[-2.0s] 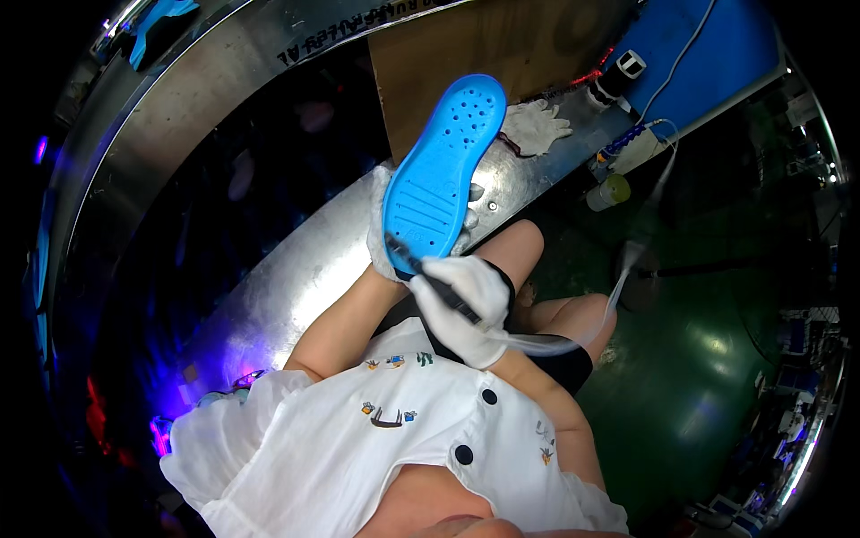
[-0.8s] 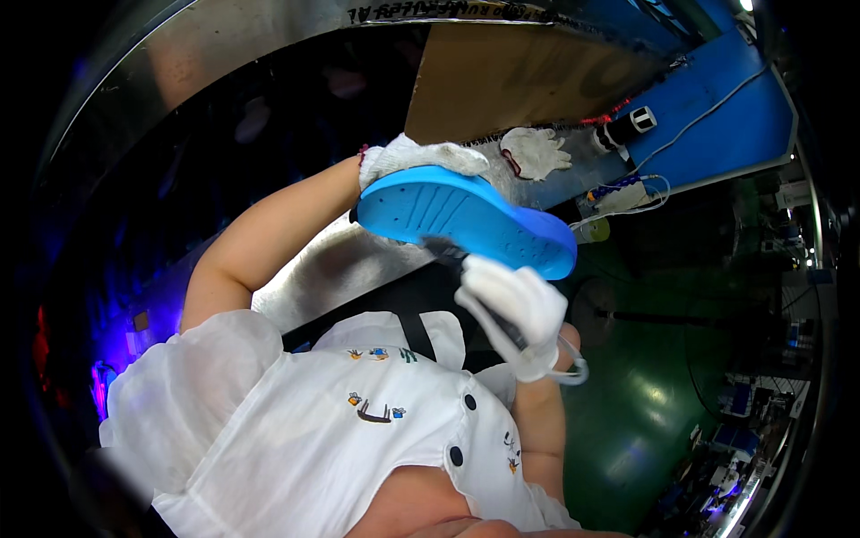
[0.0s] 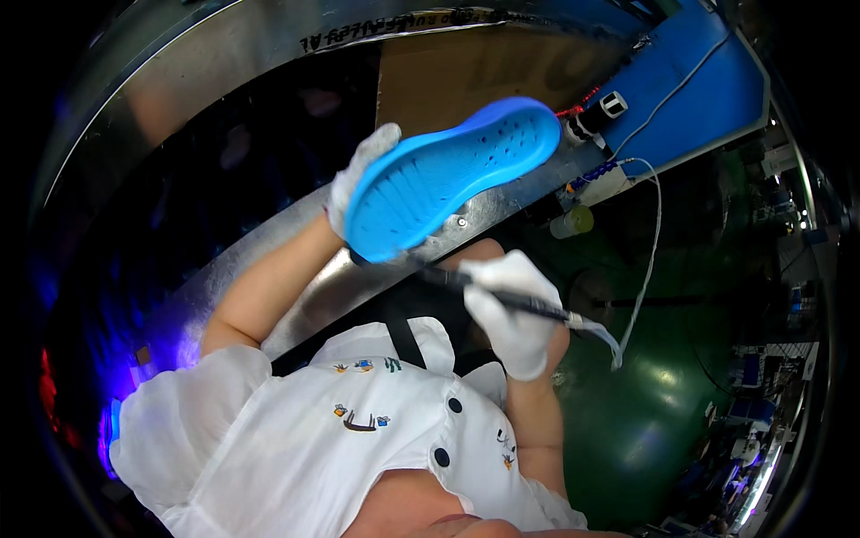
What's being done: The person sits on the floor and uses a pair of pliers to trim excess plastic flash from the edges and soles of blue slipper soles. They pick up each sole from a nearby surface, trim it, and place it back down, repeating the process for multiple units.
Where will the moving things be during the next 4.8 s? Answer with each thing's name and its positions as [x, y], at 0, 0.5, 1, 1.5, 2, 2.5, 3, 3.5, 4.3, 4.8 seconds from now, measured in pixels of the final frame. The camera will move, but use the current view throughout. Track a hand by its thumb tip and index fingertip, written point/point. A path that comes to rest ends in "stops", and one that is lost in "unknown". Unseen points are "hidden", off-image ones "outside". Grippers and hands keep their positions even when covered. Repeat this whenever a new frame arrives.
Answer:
black brush tool with hose: [490, 292] [488, 312] [478, 271] [456, 263] [525, 261] [472, 219] [492, 245] [430, 272] [413, 294] [427, 272]
blue shoe sole: [450, 175] [347, 150] hidden hidden hidden hidden hidden hidden hidden hidden
blue shoe sole: hidden hidden hidden hidden [225, 128] [422, 219] [444, 216] [438, 200] [437, 178] [450, 203]
left hand: [401, 126]/[471, 178] [229, 153]/[379, 139] unknown
right hand: [460, 291]/[471, 272] [465, 319]/[477, 301] [454, 277]/[466, 252] [437, 268]/[444, 244] [518, 260]/[525, 248] [465, 215]/[469, 216] [470, 239]/[478, 230] [418, 267]/[422, 255] [403, 285]/[410, 270] [420, 284]/[421, 270]

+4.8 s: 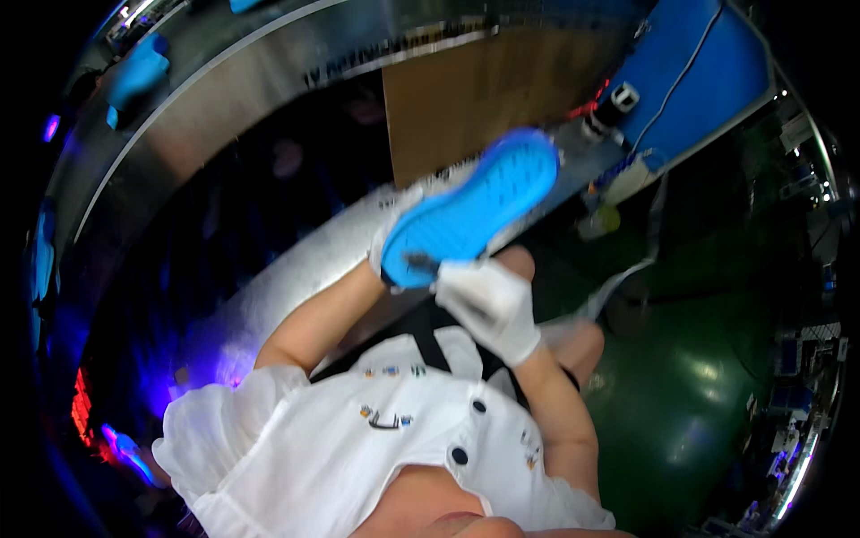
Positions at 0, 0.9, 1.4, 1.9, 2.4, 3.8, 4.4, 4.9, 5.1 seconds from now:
black brush tool with hose: [454, 280] [461, 311] [466, 299] [478, 303] [514, 306] [509, 278] [512, 267] [535, 269] [511, 240]
blue shoe sole: [470, 211] [473, 252] [471, 238] [470, 231] [459, 221] hidden [144, 25] [144, 25] hidden
blue shoe sole: [44, 253] [44, 253] [44, 253] [44, 253] [44, 253] [44, 253] [73, 210] [440, 235] [436, 222]
left hand: [403, 182]/[468, 200] [458, 221]/[476, 229] [462, 206]/[473, 222] [451, 193]/[460, 219] [438, 167]/[452, 198] unknown
right hand: [448, 292]/[448, 278] [448, 311]/[446, 297] [460, 303]/[461, 286] [472, 307]/[469, 292] [496, 301]/[496, 280] [499, 286]/[509, 262] [495, 270]/[501, 252] [532, 267]/[538, 260] [501, 238]/[505, 233]

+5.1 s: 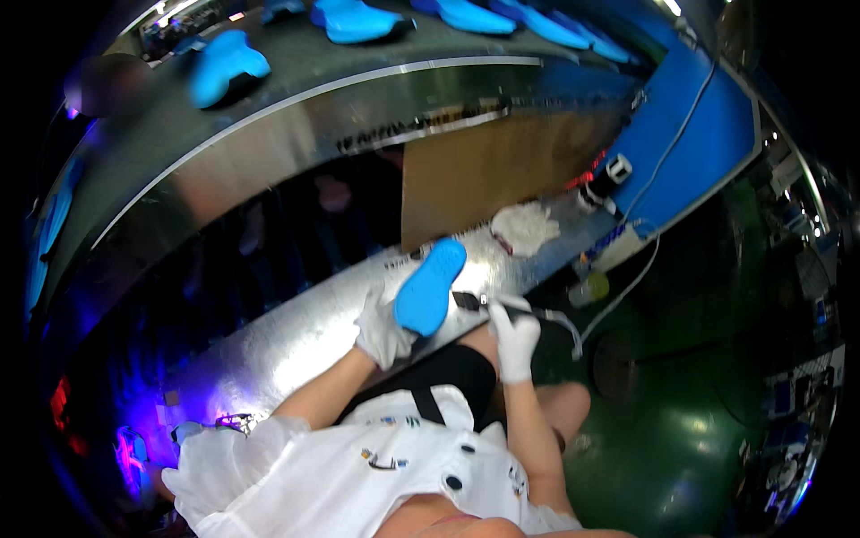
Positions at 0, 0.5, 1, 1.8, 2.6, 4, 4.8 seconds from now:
black brush tool with hose: [500, 308] [449, 338] [431, 348] [453, 343] [453, 360] [497, 372] [476, 350]
blue shoe sole: [430, 288] [432, 286] [458, 274] [443, 275] [469, 322] [439, 273] [172, 95]
left hand: [376, 279]/[418, 279] [395, 283]/[442, 285] [401, 294]/[468, 298] [389, 261]/[462, 270] [462, 276]/[476, 288] [415, 220]/[425, 232] [120, 164]/[134, 127]
right hand: [491, 306]/[494, 301] [440, 339]/[444, 327] [434, 340]/[434, 327] [439, 339]/[447, 330] [434, 364]/[437, 348] [483, 372]/[483, 357] [458, 361]/[467, 340]

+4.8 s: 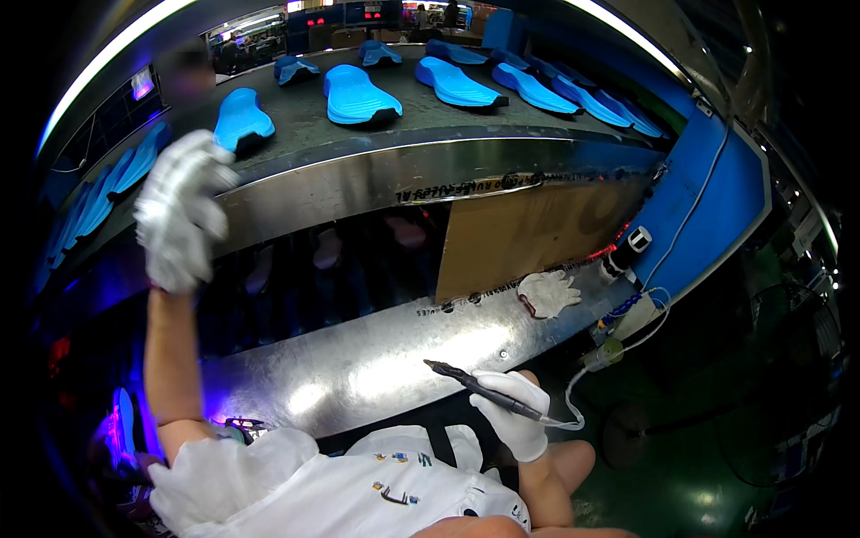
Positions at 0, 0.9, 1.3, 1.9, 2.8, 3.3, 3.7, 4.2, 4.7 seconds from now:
black brush tool with hose: [486, 391] [540, 389] [542, 394] [501, 350] [461, 394] [492, 387] [447, 419] [466, 418] [499, 429]
blue shoe sole: [138, 161] [303, 247] [455, 346] [484, 330] [483, 323] [479, 327] [495, 369] [494, 370] [487, 360]
left hand: [198, 165]/[212, 137] [340, 374]/[337, 361] [412, 331]/[438, 342] [436, 333]/[487, 353] [429, 329]/[494, 352] [437, 316]/[487, 328] [465, 321]/[486, 338] [482, 330]/[488, 341] [458, 325]/[480, 315]
right hand: [469, 400]/[479, 381] [527, 385]/[534, 374] [543, 395]/[547, 389] [494, 348]/[505, 339] [456, 387]/[465, 381] [477, 383]/[486, 374] [440, 420]/[440, 405] [463, 421]/[461, 406] [481, 420]/[483, 405]

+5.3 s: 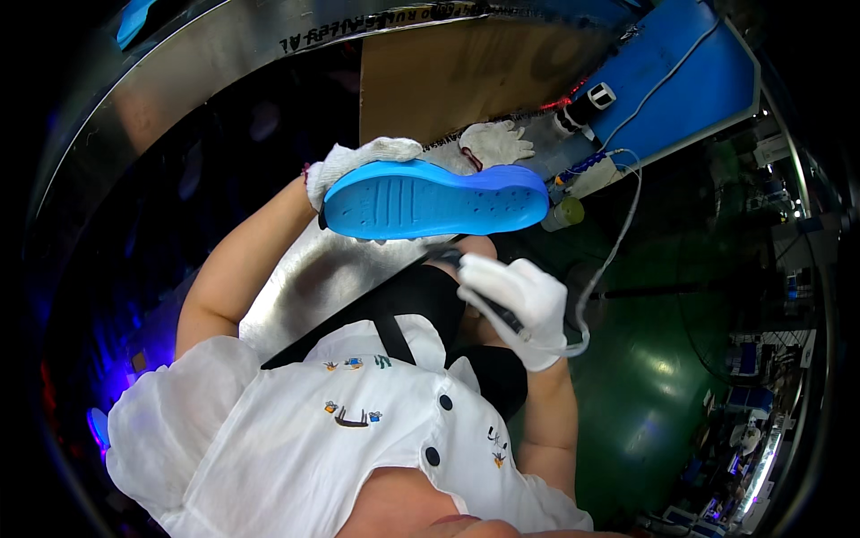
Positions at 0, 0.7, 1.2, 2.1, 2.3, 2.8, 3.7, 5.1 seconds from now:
black brush tool with hose: [484, 295] [485, 277] [484, 254] [510, 249] [513, 253] [488, 236] [453, 244] [448, 252]
blue shoe sole: [435, 202] [408, 171] hidden hidden hidden hidden hidden hidden
blue shoe sole: hidden hidden hidden [380, 182] [391, 217] [415, 207] [436, 207] [410, 168]
left hand: [414, 146]/[421, 168] [345, 162]/[414, 168] unknown
right hand: [476, 287]/[476, 266] [456, 277]/[470, 257] [458, 256]/[470, 233] [507, 254]/[513, 242] [511, 253]/[517, 244] [474, 230]/[479, 224] [438, 244]/[443, 237] [419, 254]/[431, 239]

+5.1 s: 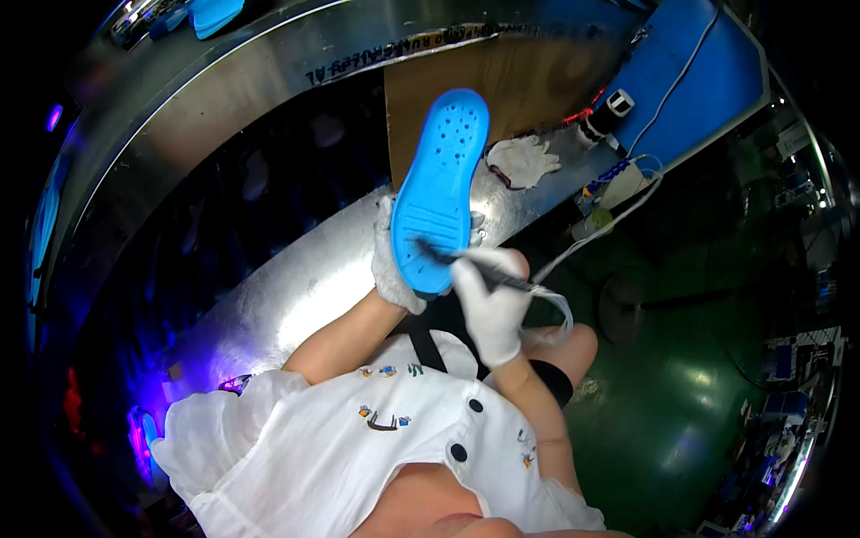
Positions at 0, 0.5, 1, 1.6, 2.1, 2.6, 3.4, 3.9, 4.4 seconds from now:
black brush tool with hose: [477, 269] [453, 278] [438, 321] [450, 304] [454, 311] [466, 318] [478, 273] [490, 280] [465, 277]
blue shoe sole: [438, 191] [440, 195] [465, 248] [457, 256] [455, 246] [441, 229] [164, 52] [156, 57] [156, 57]
left hand: [378, 196]/[459, 196] [377, 192]/[453, 198] [434, 209]/[446, 217] [451, 210]/[457, 220] [450, 196]/[461, 201] [418, 166]/[426, 188] [98, 148]/[194, 43] [387, 9]/outside [56, 222]/[53, 229]
right hand: [449, 271]/[461, 257] [438, 273]/[443, 263] [425, 316]/[418, 306] [434, 306]/[432, 290] [442, 314]/[436, 298] [458, 314]/[450, 295] [459, 285]/[472, 261] [464, 285]/[474, 264] [448, 286]/[454, 262]

